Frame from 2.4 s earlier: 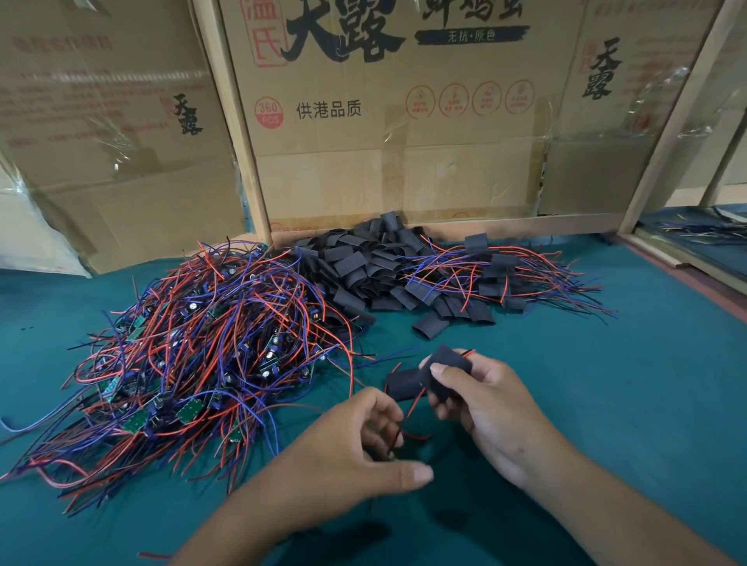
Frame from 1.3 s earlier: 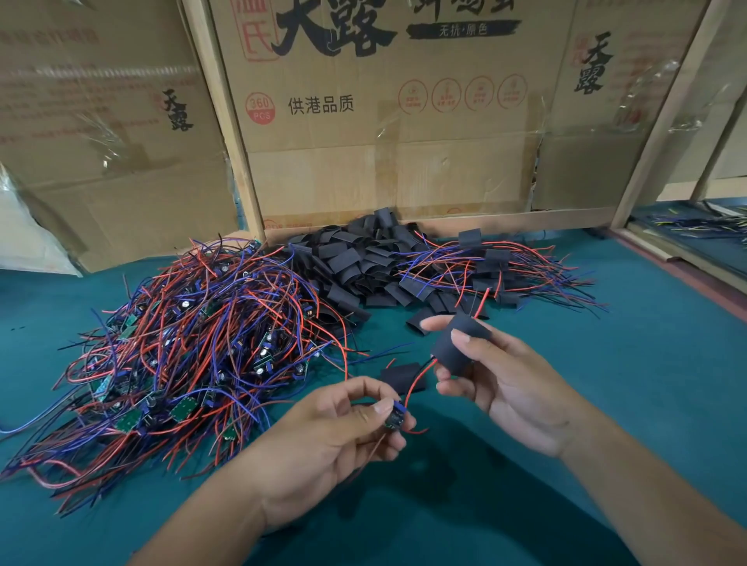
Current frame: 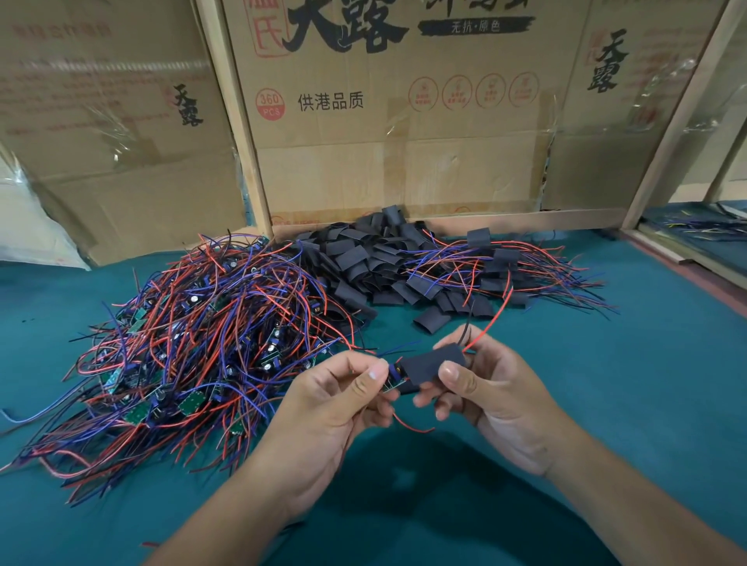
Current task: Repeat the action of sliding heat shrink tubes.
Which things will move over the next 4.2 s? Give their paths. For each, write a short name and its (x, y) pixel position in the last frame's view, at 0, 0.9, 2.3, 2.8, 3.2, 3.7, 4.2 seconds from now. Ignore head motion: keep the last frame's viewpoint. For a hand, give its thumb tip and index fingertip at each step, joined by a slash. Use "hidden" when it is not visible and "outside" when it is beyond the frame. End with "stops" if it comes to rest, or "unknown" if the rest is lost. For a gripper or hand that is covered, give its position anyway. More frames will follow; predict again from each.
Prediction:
black heat shrink tube: (433, 365) (427, 376) (428, 382) (429, 379) (426, 381) (422, 379) (419, 377)
small circuit board with colored wires: (397, 376) (395, 377) (396, 379) (404, 379) (413, 380) stops
left hand: (386, 373)/(393, 381) (387, 371)/(391, 377) (383, 369)/(390, 380) (385, 370)/(394, 383) (392, 377)/(391, 377) (395, 391)/(396, 384) (394, 392)/(396, 394)
right hand: (439, 374)/(438, 356) (420, 377)/(443, 363) (409, 392)/(401, 373) (410, 397)/(403, 369) (405, 400)/(401, 371) (411, 382)/(396, 361) (414, 378)/(392, 384)

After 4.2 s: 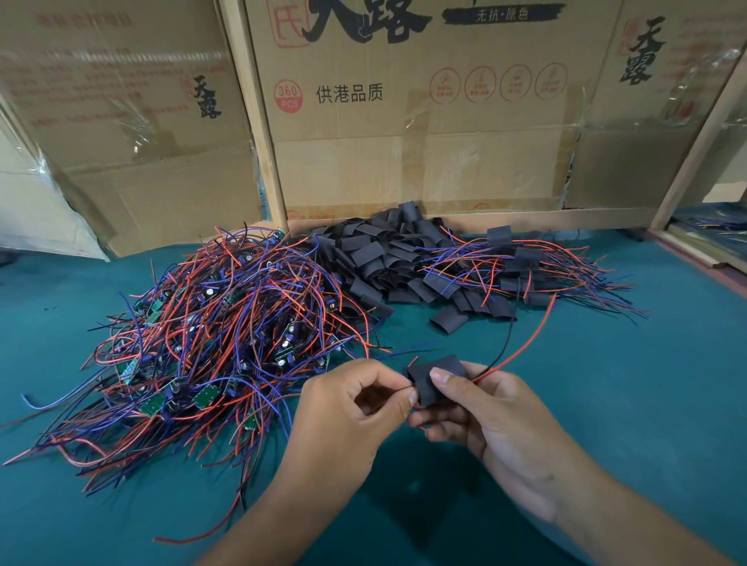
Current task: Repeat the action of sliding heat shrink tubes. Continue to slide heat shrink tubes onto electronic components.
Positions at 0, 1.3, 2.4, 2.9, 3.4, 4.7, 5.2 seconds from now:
black heat shrink tube: (438, 379) (492, 233) hidden hidden hidden hidden hidden
small circuit board with colored wires: (434, 380) (492, 233) hidden hidden hidden hidden hidden
black heat shrink tube: hidden (423, 378) (423, 378) (423, 378) (423, 378) (430, 378) (430, 353)
small circuit board with colored wires: hidden hidden (283, 350) (289, 355) (387, 275) (312, 302) (290, 299)
left hand: (411, 393)/(414, 396) (385, 389)/(402, 381) (385, 401)/(369, 423) (397, 415)/(389, 434) (373, 354)/(378, 370) (312, 309)/(318, 312) (293, 298)/(301, 311)
right hand: (433, 380)/(408, 384) (491, 226)/(494, 228) (273, 353)/(293, 345) (282, 356)/(292, 344) (379, 275)/(386, 282) (419, 386)/(424, 369) (414, 352)/(409, 341)

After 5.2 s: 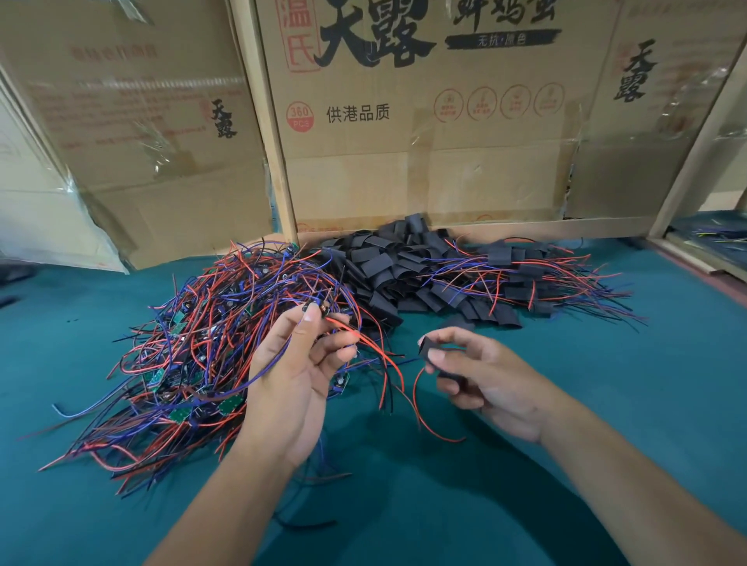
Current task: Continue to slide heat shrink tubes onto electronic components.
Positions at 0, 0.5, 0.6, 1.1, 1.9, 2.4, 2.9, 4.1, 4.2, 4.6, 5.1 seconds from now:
black heat shrink tube: (441, 359) (429, 376) (427, 379) (412, 386) (414, 379) (409, 382) (414, 372) (427, 379) stops
small circuit board with colored wires: (314, 310) (290, 301) (287, 302) (284, 297) (272, 298) (275, 298) (315, 309) (401, 366) (401, 366) (402, 365) (406, 365)
left hand: (316, 310)/(324, 322) (284, 301)/(299, 304) (280, 299)/(298, 304) (276, 297)/(293, 301) (265, 295)/(283, 300) (266, 296)/(285, 300) (314, 310)/(318, 318) (400, 375)/(399, 378) (400, 375)/(399, 378) (401, 368)/(402, 373) (401, 371)/(406, 372)
right hand: (427, 359)/(421, 348) (402, 396)/(403, 382) (399, 399)/(399, 383) (388, 410)/(379, 384) (391, 399)/(385, 380) (387, 400)/(378, 381) (389, 393)/(391, 376) (395, 393)/(434, 383) (393, 398)/(433, 382) (391, 402)/(439, 386) (391, 391)/(458, 391)

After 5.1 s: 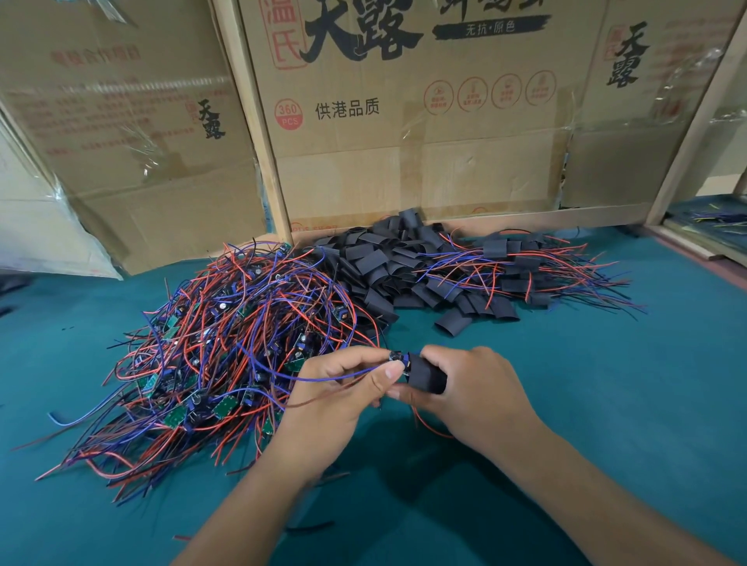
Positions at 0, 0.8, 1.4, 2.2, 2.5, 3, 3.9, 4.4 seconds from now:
black heat shrink tube: (426, 375) (418, 366) (414, 370) (421, 373) (436, 364) (438, 365) (411, 356) (414, 355)
small circuit board with colored wires: (400, 362) (391, 358) (394, 363) (412, 369) (430, 363) (435, 364) (409, 356) (412, 354)
left hand: (394, 369)/(401, 369) (387, 362)/(387, 362) (385, 363)/(389, 355) (391, 368)/(401, 361) (394, 376)/(415, 352) (392, 367)/(417, 352) (363, 346)/(395, 354) (364, 345)/(388, 342)
right hand: (386, 389)/(454, 386) (392, 385)/(408, 362) (393, 389)/(394, 355) (414, 364)/(408, 374) (428, 352)/(415, 363) (418, 346)/(419, 352) (405, 376)/(404, 338) (415, 357)/(417, 368)

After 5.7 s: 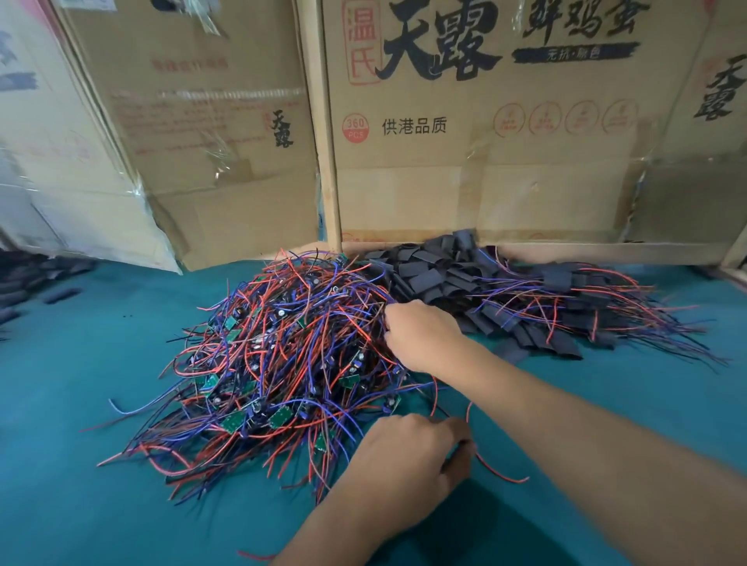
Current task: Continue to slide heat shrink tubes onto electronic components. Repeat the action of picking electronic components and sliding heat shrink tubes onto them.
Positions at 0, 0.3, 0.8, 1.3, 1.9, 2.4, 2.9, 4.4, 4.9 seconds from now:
small circuit board with colored wires: hidden hidden hidden (447, 295) (456, 390) (451, 394) (443, 389) (398, 355) (366, 338)
black heat shrink tube: hidden hidden hidden hidden hidden hidden hidden (539, 409) (507, 411)
left hand: (473, 443)/(468, 434) (474, 446)/(466, 441) (471, 445)/(466, 435) (462, 431)/(449, 425) (472, 395)/(463, 411) (474, 401)/(459, 411) (465, 396)/(449, 406) (398, 343)/(409, 357) (362, 330)/(376, 332)
right hand: (405, 331)/(403, 329) (414, 335)/(409, 329) (420, 349)/(419, 346) (434, 305)/(452, 297) (460, 401)/(428, 381) (451, 280)/(452, 279) (450, 284)/(456, 279) (518, 414)/(525, 393) (507, 433)/(494, 405)

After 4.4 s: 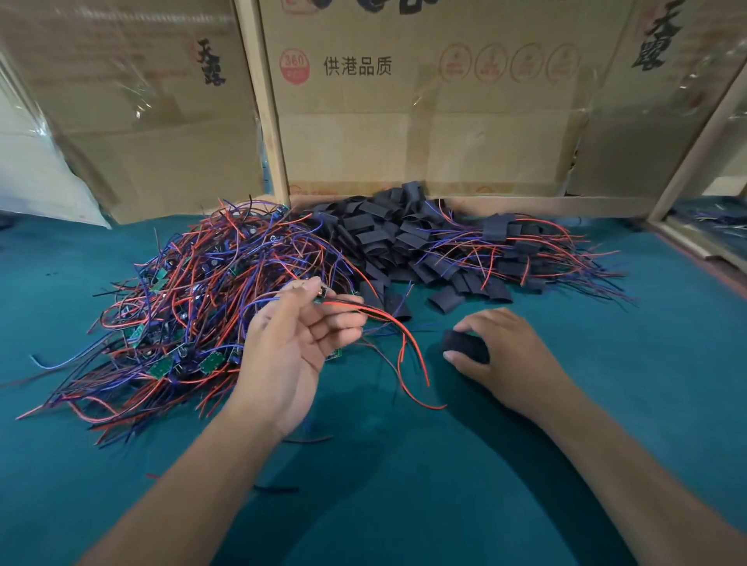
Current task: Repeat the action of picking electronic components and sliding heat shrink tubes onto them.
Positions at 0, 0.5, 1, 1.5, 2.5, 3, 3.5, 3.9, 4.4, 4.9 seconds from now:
small circuit board with colored wires: (317, 293) (285, 277) (326, 294) (397, 338) (401, 340) (413, 345) (420, 356) (421, 364) (422, 373) (462, 328)
black heat shrink tube: (466, 347) (426, 344) (430, 342) (430, 352) (434, 350) (430, 352) (427, 359) (427, 366) (424, 375) (463, 328)
left hand: (318, 282)/(328, 294) (278, 268)/(297, 272) (334, 292)/(342, 304) (389, 326)/(382, 367) (395, 333)/(395, 363) (401, 339)/(398, 372) (392, 337)/(388, 395) (386, 335)/(382, 398) (400, 338)/(384, 378) (394, 333)/(383, 366)
right hand: (446, 352)/(455, 333) (423, 363)/(416, 340) (419, 360)/(420, 334) (415, 363)/(418, 335) (419, 361)/(419, 330) (414, 360)/(422, 329) (410, 368)/(413, 338) (399, 371)/(399, 354) (413, 360)/(400, 370) (450, 330)/(444, 316)

